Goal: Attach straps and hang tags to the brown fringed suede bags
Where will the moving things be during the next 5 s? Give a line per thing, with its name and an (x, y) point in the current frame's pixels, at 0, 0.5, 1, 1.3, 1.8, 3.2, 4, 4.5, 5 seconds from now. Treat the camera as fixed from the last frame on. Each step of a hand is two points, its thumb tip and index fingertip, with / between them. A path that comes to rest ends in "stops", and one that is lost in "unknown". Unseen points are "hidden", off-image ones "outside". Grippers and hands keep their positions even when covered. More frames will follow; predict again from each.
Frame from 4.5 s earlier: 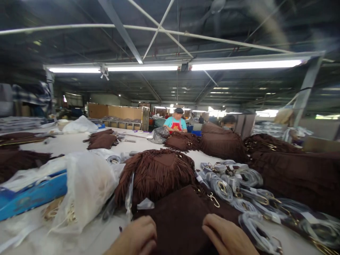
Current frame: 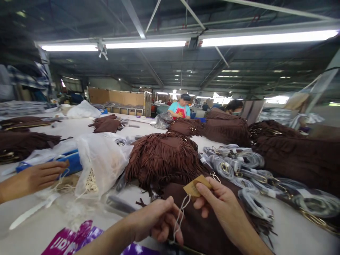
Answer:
brown fringed suede bag: (205, 223) (205, 223) (205, 223) (205, 223) (202, 205) (199, 206) (209, 215) (208, 212) (197, 209)
kraft hang tag with white string: (197, 187) (197, 197) (184, 227) (180, 223) hidden hidden hidden hidden hidden
left hand: (177, 200)/(182, 221) (166, 207)/(163, 211) (161, 207)/(161, 214) (157, 220)/(158, 222) (152, 231)/(161, 223) (147, 224)/(151, 222) (151, 226)/(157, 225) (142, 225)/(149, 225) (140, 225)/(148, 222)
right hand: (195, 183)/(194, 193) (204, 198)/(201, 195) (173, 200)/(179, 214) (171, 206)/(176, 216) (170, 225)/(175, 235) (164, 207)/(161, 216) (167, 210)/(166, 222) (164, 220)/(165, 230) (161, 211)/(162, 222)

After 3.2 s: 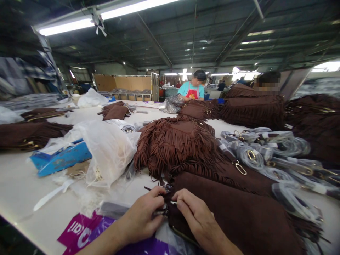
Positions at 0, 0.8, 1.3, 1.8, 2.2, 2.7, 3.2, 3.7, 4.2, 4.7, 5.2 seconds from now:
brown fringed suede bag: (229, 214) (243, 225) (239, 219) (223, 212) (219, 209) (219, 209) (217, 209) (222, 208) (225, 204) stops
left hand: (159, 217)/(163, 215) (163, 219)/(170, 218) (154, 215)/(161, 217) (152, 216)/(160, 214) (151, 214)/(158, 210) (151, 213)/(159, 209) (152, 209)/(159, 206) (163, 211)/(163, 210) (155, 190)/(153, 197) (156, 184)/(153, 192) (164, 195)/(159, 201)
right hand: (177, 201)/(174, 210) (181, 206)/(180, 217) (178, 216)/(179, 226) (174, 205)/(176, 216) (170, 203)/(173, 212) (169, 205)/(175, 213) (166, 208)/(169, 216) (167, 203)/(170, 209) (175, 205)/(170, 202) (162, 194)/(165, 201) (165, 190)/(169, 197)

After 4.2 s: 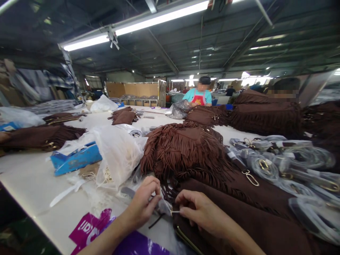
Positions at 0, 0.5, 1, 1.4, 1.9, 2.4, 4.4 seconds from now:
left hand: (161, 195)/(158, 202) (162, 189)/(158, 196) (170, 201)/(165, 207) (165, 198)/(160, 200) (164, 204)/(162, 206) (177, 213)/(169, 209) (71, 209)/(84, 200)
right hand: (181, 212)/(175, 209) (168, 199)/(171, 207) (170, 195)/(174, 204) (181, 213)/(180, 211) (199, 233)/(193, 222) (174, 203)/(171, 204) (112, 204)/(112, 211)

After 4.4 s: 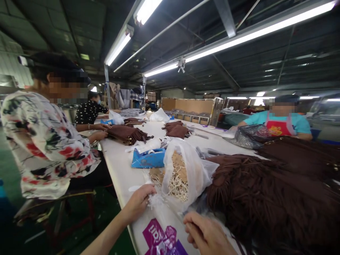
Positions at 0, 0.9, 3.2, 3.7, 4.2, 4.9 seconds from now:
right hand: (186, 224)/(183, 231) (209, 218)/(202, 224) unknown

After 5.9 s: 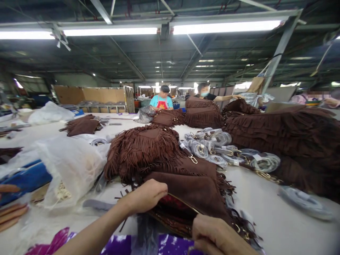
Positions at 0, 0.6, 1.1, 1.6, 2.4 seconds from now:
brown fringed suede bag: (186, 200) (187, 199) (165, 177) (184, 191) (188, 194)
left hand: (166, 190)/(161, 200) (162, 177)/(160, 184) (153, 193)/(158, 197) (154, 198)/(163, 196) (156, 201)/(162, 199)
right hand: (199, 241)/(205, 253) (170, 221)/(173, 222) unknown

